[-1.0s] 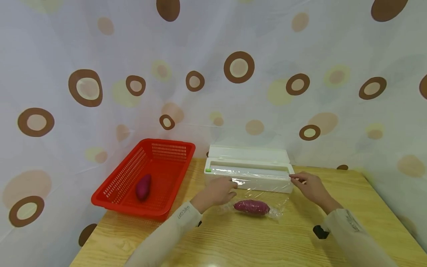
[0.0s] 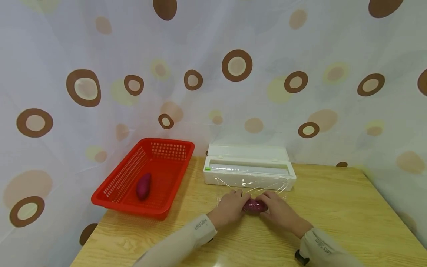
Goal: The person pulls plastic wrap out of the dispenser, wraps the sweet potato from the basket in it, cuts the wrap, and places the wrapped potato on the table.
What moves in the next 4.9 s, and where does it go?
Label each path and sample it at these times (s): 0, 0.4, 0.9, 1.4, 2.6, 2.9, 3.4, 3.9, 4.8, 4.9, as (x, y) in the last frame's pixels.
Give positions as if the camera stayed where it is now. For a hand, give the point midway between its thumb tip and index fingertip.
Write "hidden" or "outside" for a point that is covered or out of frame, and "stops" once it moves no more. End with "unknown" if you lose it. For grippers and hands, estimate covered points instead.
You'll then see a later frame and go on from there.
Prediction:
purple sweet potato: (254, 206) (253, 206) (252, 204) (251, 201) (251, 194) (251, 193) (252, 193) (252, 198) (252, 194) (251, 194)
left hand: (250, 202) (248, 203) (245, 199) (246, 198) (247, 191) (246, 191) (247, 192) (247, 193) (249, 188) (249, 187)
right hand: (261, 204) (261, 202) (261, 198) (261, 195) (261, 191) (261, 189) stops

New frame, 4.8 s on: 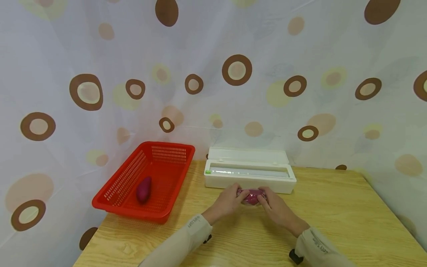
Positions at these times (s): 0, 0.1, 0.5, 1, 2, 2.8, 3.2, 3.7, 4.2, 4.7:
purple sweet potato: (252, 197) (252, 197) (251, 198) (252, 201) (252, 203) (240, 205) (219, 199) (204, 194) (202, 189) (198, 188)
clear plastic wrap sheet: (252, 197) (252, 197) (251, 198) (252, 201) (252, 203) (239, 205) (220, 199) (205, 195) (202, 190) (198, 190)
left hand: (250, 191) (250, 190) (250, 195) (252, 198) (252, 198) (237, 199) (213, 193) (200, 183) (202, 175) (202, 176)
right hand: (261, 189) (260, 190) (262, 190) (263, 192) (262, 192) (246, 200) (230, 197) (216, 195) (212, 192) (213, 191)

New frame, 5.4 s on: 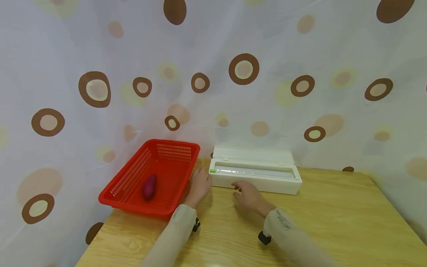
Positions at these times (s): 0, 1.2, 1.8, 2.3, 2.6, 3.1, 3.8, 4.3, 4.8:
left hand: (214, 170) (240, 171) (240, 167) (240, 164) (236, 166) (229, 165) (229, 162) stops
right hand: (237, 186) (271, 175) (272, 172) (270, 170) (271, 167) (272, 166) (283, 168) (282, 168) (281, 163)

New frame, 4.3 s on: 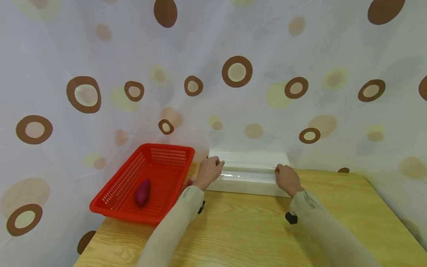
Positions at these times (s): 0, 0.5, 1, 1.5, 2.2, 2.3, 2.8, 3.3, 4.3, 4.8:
clear plastic wrap sheet: (249, 171) (248, 170) (248, 167) (248, 164) (248, 162) (249, 162) (249, 159) (249, 158) (250, 153) (252, 151)
left hand: (226, 163) (226, 163) (226, 157) (223, 153) (223, 142) (224, 142) (224, 141) (223, 138) (219, 127) (221, 125)
right hand: (277, 170) (276, 165) (279, 162) (280, 153) (280, 151) (281, 150) (283, 149) (284, 144) (289, 134) (294, 129)

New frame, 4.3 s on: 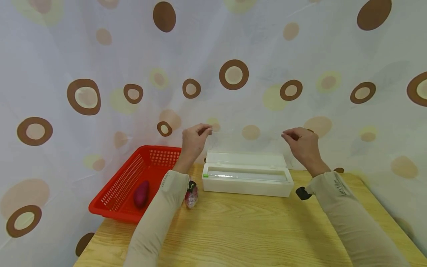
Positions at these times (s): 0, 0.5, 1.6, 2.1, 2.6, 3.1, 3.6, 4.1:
clear plastic wrap sheet: (247, 154) (249, 151) (252, 208) (250, 218) (250, 220) (249, 221) (247, 221) hidden
left hand: (217, 128) (219, 126) (221, 230) (215, 245) (211, 248) (211, 253) (212, 221) unknown
right hand: (285, 134) (289, 130) (297, 219) (285, 247) (281, 253) (284, 251) (287, 249) unknown

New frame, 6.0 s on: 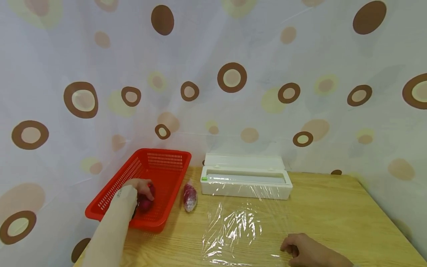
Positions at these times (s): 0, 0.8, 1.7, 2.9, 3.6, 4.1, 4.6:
purple sweet potato: (146, 197) (162, 168) (229, 212) (255, 245) (254, 246) (256, 244) (254, 242)
left hand: (160, 189) (172, 163) (234, 208) (255, 243) (254, 248) (254, 244) (257, 241)
right hand: (286, 251) (286, 252) (285, 252) (285, 251) (278, 256) (274, 244) (273, 238)

